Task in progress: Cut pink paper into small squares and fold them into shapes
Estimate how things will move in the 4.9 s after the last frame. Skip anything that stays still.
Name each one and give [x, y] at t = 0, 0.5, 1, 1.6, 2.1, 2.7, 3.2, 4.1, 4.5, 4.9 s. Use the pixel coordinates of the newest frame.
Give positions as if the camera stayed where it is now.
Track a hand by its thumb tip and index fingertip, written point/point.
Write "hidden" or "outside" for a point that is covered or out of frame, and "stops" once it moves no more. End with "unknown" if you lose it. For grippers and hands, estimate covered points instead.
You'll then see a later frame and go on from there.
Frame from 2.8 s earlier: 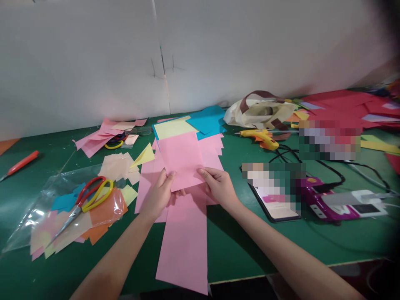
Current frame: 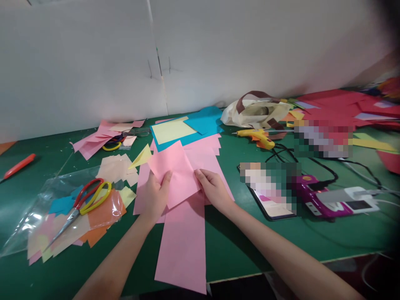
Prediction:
pink paper sheet: [174, 173] [183, 178] [182, 183] [186, 196] [188, 203] [188, 205] [170, 186] [183, 181] [179, 167] [178, 181]
left hand: [171, 171]/[165, 169] [181, 176]/[176, 173] [178, 179]/[180, 177] [185, 187]/[188, 188] [183, 184]/[185, 185] [181, 183]/[183, 186] [150, 167]/[150, 168] [173, 182]/[177, 183] [155, 171]/[157, 172] [163, 169]/[164, 172]
right hand: [195, 170]/[194, 184] [198, 170]/[196, 181] [190, 181]/[184, 179] [190, 186]/[188, 187] [193, 185]/[189, 184] [191, 187]/[188, 186] [196, 180]/[193, 182] [195, 172]/[192, 173] [205, 164]/[203, 167] [195, 182]/[188, 184]

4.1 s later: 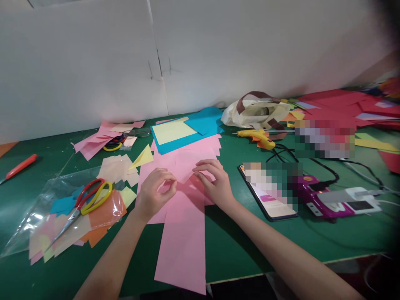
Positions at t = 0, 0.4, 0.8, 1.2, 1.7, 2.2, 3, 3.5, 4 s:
pink paper sheet: [184, 181] [180, 168] [179, 181] [187, 208] [182, 202] [179, 203] [188, 195] [189, 216] [190, 221]
left hand: [173, 182]/[177, 183] [156, 171]/[158, 172] [164, 170]/[164, 172] [172, 178]/[178, 181] [169, 178]/[169, 171] [161, 175]/[162, 174] [167, 175]/[163, 170] [177, 186]/[184, 185] [180, 190]/[185, 186]
right hand: [196, 172]/[193, 173] [205, 165]/[203, 167] [196, 182]/[189, 184] [188, 182]/[179, 174] [189, 183]/[184, 170] [188, 183]/[181, 172] [196, 172]/[192, 175] [183, 187]/[180, 183] [185, 187]/[182, 189]

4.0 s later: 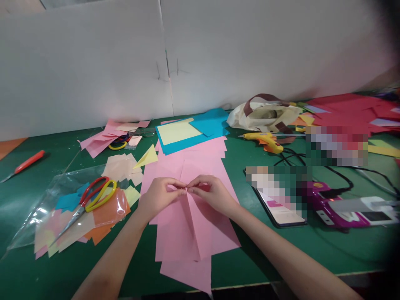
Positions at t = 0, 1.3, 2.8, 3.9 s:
pink paper sheet: [195, 223] [197, 213] [197, 208] [204, 205]
left hand: [185, 191]/[190, 187] [191, 194]/[199, 184] [195, 207]/[196, 182] [188, 195]/[196, 184]
right hand: [190, 188]/[187, 190] [196, 180]/[191, 175] [209, 177]/[200, 177] [209, 176]/[202, 177]

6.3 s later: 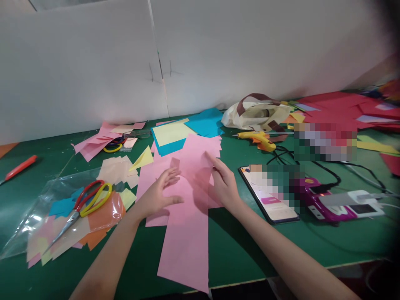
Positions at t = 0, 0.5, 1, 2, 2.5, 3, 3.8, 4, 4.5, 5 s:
pink paper sheet: [197, 160] [184, 169] [185, 174] [189, 176] [186, 183] [183, 183] [182, 181] [182, 181] [186, 185] [194, 177]
left hand: [186, 199]/[182, 167] [175, 176]/[174, 169] [173, 178]/[179, 170] [180, 181]/[182, 169] [181, 182]/[183, 177] [177, 179]/[175, 176] [172, 176]/[167, 169] [170, 175]/[165, 169] [183, 187]/[185, 183] [173, 180]/[172, 191]
right hand: [214, 170]/[204, 153] [200, 179]/[188, 164] [191, 181]/[191, 185] [192, 178]/[198, 168] [193, 177]/[192, 181] [199, 175]/[189, 178] [199, 174]/[189, 176] [196, 175]/[189, 177] [194, 184]/[185, 183] [195, 178]/[216, 150]

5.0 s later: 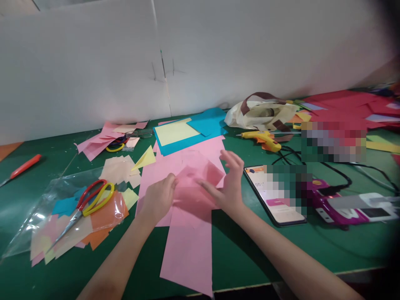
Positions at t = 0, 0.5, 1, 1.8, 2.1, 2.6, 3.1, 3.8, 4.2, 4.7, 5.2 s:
pink paper sheet: [197, 178] [203, 173] [201, 167] [199, 168] [200, 169] [200, 171] [201, 170] [187, 173] [187, 172] [185, 176] [185, 175]
left hand: [175, 181]/[174, 191] [179, 186]/[180, 194] [179, 183]/[179, 191] [187, 186]/[183, 195] [189, 187]/[185, 194] [193, 193]/[188, 194] [190, 193]/[181, 193] [180, 177]/[180, 178] [179, 177]/[178, 182] [181, 179]/[181, 183] [183, 182]/[181, 175]
right hand: [198, 178]/[221, 150] [185, 192]/[191, 200] [188, 188]/[189, 193] [204, 170]/[221, 149] [208, 167]/[227, 147] [215, 163]/[223, 152] [223, 164]/[217, 160] [196, 176]/[194, 169] [194, 179]/[194, 163] stops

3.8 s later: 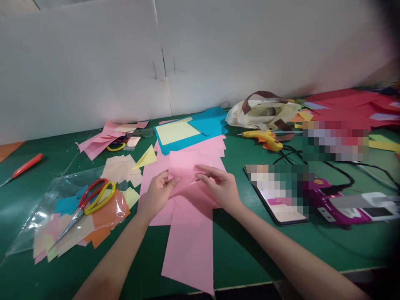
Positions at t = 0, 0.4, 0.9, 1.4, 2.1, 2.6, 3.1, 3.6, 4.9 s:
left hand: [181, 176]/[181, 177] [180, 176]/[180, 181] [183, 178]/[182, 182] [185, 181]/[182, 174] [192, 188]/[186, 177] [189, 184]/[188, 179] [175, 175]/[173, 160] [175, 177]/[175, 168] [173, 177]/[174, 167]
right hand: [197, 175]/[195, 168] [195, 178]/[196, 162] [198, 174]/[196, 163] [196, 176]/[195, 163] [190, 188]/[188, 167] [203, 170]/[198, 163] [197, 176]/[194, 172] [197, 176]/[194, 172] [199, 172]/[198, 169]

